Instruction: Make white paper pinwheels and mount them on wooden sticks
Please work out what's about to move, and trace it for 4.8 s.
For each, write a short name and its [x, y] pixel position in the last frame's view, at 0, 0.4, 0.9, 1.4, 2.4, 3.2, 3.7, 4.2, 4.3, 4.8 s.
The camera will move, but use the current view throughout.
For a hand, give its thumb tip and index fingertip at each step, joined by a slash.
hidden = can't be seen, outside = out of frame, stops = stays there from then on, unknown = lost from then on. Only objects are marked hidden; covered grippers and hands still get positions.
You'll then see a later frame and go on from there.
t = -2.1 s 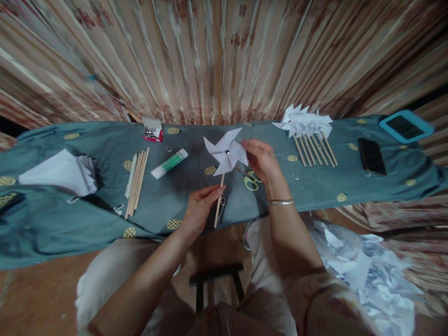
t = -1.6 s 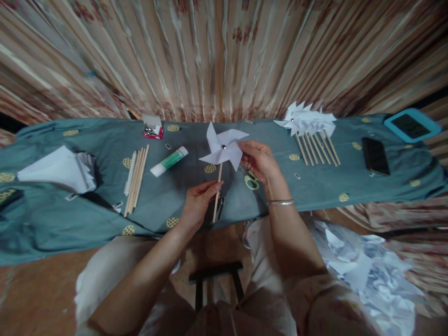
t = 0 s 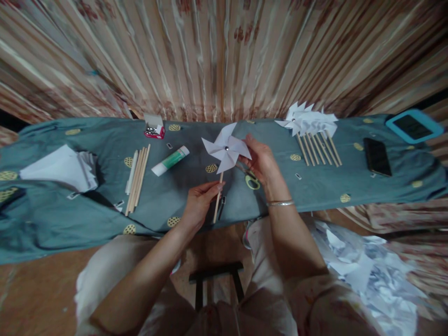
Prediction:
white paper pinwheel on wooden stick: [226, 152] [229, 155] [225, 152] [223, 150] [224, 150] [222, 150] [219, 148] stops
left hand: [227, 185]/[224, 184] [229, 186]/[226, 185] [226, 184]/[223, 183] [225, 182]/[221, 181] [224, 183]/[221, 181] [224, 182]/[220, 181] [222, 181]/[219, 179] stops
right hand: [244, 135]/[242, 145] [240, 140]/[242, 148] [236, 143]/[238, 149] [234, 146]/[235, 150] [237, 142]/[239, 152] [237, 140]/[238, 151] [233, 147]/[235, 154] [228, 152]/[232, 160] [228, 152]/[231, 160] [226, 153]/[228, 162]

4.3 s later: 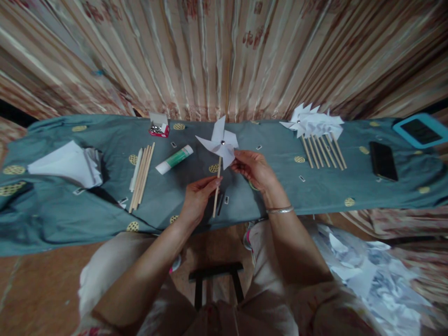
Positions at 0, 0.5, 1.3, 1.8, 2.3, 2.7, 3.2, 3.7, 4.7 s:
left hand: [224, 179]/[221, 178] [224, 179]/[221, 178] [227, 180]/[223, 179] [225, 179]/[221, 178] [229, 184]/[226, 184] [230, 186]/[227, 187] [230, 186]/[227, 188] [230, 185]/[228, 186] [224, 181]/[223, 182]
right hand: [233, 152]/[235, 160] [230, 153]/[232, 162] [230, 157]/[227, 165] [237, 162]/[232, 172] [259, 141]/[256, 147] [248, 145]/[246, 151] [243, 150]/[243, 156] [241, 152]/[241, 157] [234, 162]/[235, 168]

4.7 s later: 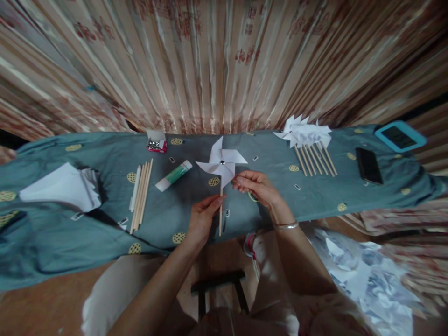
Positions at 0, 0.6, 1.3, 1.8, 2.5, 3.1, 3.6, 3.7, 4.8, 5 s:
white paper pinwheel on wooden stick: [222, 166] [207, 161] [211, 156] [288, 133] [288, 135] [285, 139] stops
left hand: [227, 198]/[224, 198] [216, 195]/[216, 192] [213, 195]/[211, 192] [217, 198]/[214, 194] [219, 198]/[216, 195] unknown
right hand: [235, 179]/[235, 184] [212, 216]/[215, 216] [215, 207]/[223, 211] [289, 167]/[290, 170] [295, 162]/[299, 161] [212, 194]/[211, 197] [215, 198]/[213, 199] stops

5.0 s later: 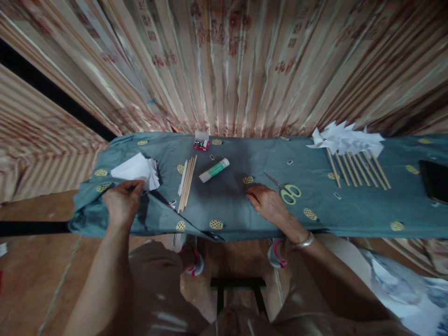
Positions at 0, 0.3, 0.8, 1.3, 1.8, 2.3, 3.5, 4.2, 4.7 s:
white paper square: [131, 168] [129, 166] [242, 201] [245, 199] [242, 197] stops
left hand: [141, 184]/[140, 183] [132, 177]/[131, 175] [248, 220]/[250, 218] [249, 215]/[250, 207] [235, 206]/[237, 195] [242, 223]/[249, 206] [245, 226]/[249, 206] stops
right hand: [248, 195]/[247, 196] [248, 195]/[247, 197] [265, 197]/[259, 197] [255, 211]/[250, 213] [250, 197]/[248, 199] [251, 195]/[249, 198] [252, 194]/[250, 197] [252, 194]/[251, 197] [253, 194]/[251, 193]

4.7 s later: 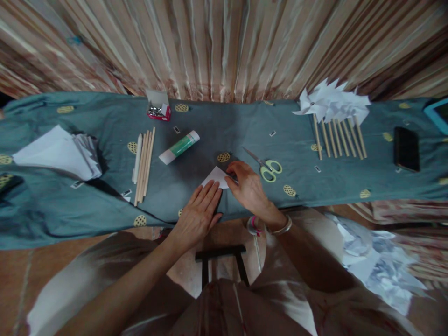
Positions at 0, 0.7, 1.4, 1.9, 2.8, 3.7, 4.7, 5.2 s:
white paper square: [216, 177] [216, 178] [216, 180] [215, 181] [222, 189] [219, 189] [218, 185] [218, 185]
left hand: [220, 212]/[222, 191] [219, 213]/[220, 191] [194, 206]/[195, 198] [208, 188]/[214, 170] [215, 206]/[220, 200] [207, 201]/[209, 193] [220, 220]/[227, 198] [221, 220]/[224, 197]
right hand: [228, 176]/[225, 175] [232, 197]/[221, 190] [239, 183]/[234, 174] [224, 185]/[223, 186] [239, 201]/[229, 198] [232, 189]/[229, 188] [228, 186]/[226, 183] [228, 185]/[226, 183]

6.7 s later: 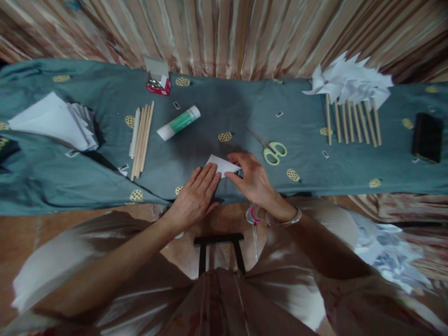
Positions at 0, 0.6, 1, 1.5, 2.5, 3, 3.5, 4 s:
white paper square: [220, 165] [215, 170] [216, 168] [214, 169] [216, 158] [214, 150] [208, 141] [193, 123]
green-handled scissors: [267, 147] [267, 147] [267, 147] [267, 147] [267, 147] [267, 147] [267, 148] [250, 156]
left hand: [216, 199]/[221, 174] [192, 211]/[196, 188] [203, 207]/[205, 182] [192, 206]/[196, 190] [219, 160]/[207, 175] [214, 151]/[208, 157] [206, 144]/[203, 148] [193, 124]/[190, 128]
right hand: [226, 171]/[226, 160] [245, 167]/[237, 158] [223, 174]/[225, 159] [244, 165]/[237, 157] [237, 159]/[232, 161] [261, 144]/[251, 141] [272, 155]/[270, 149] [253, 161]/[248, 150]

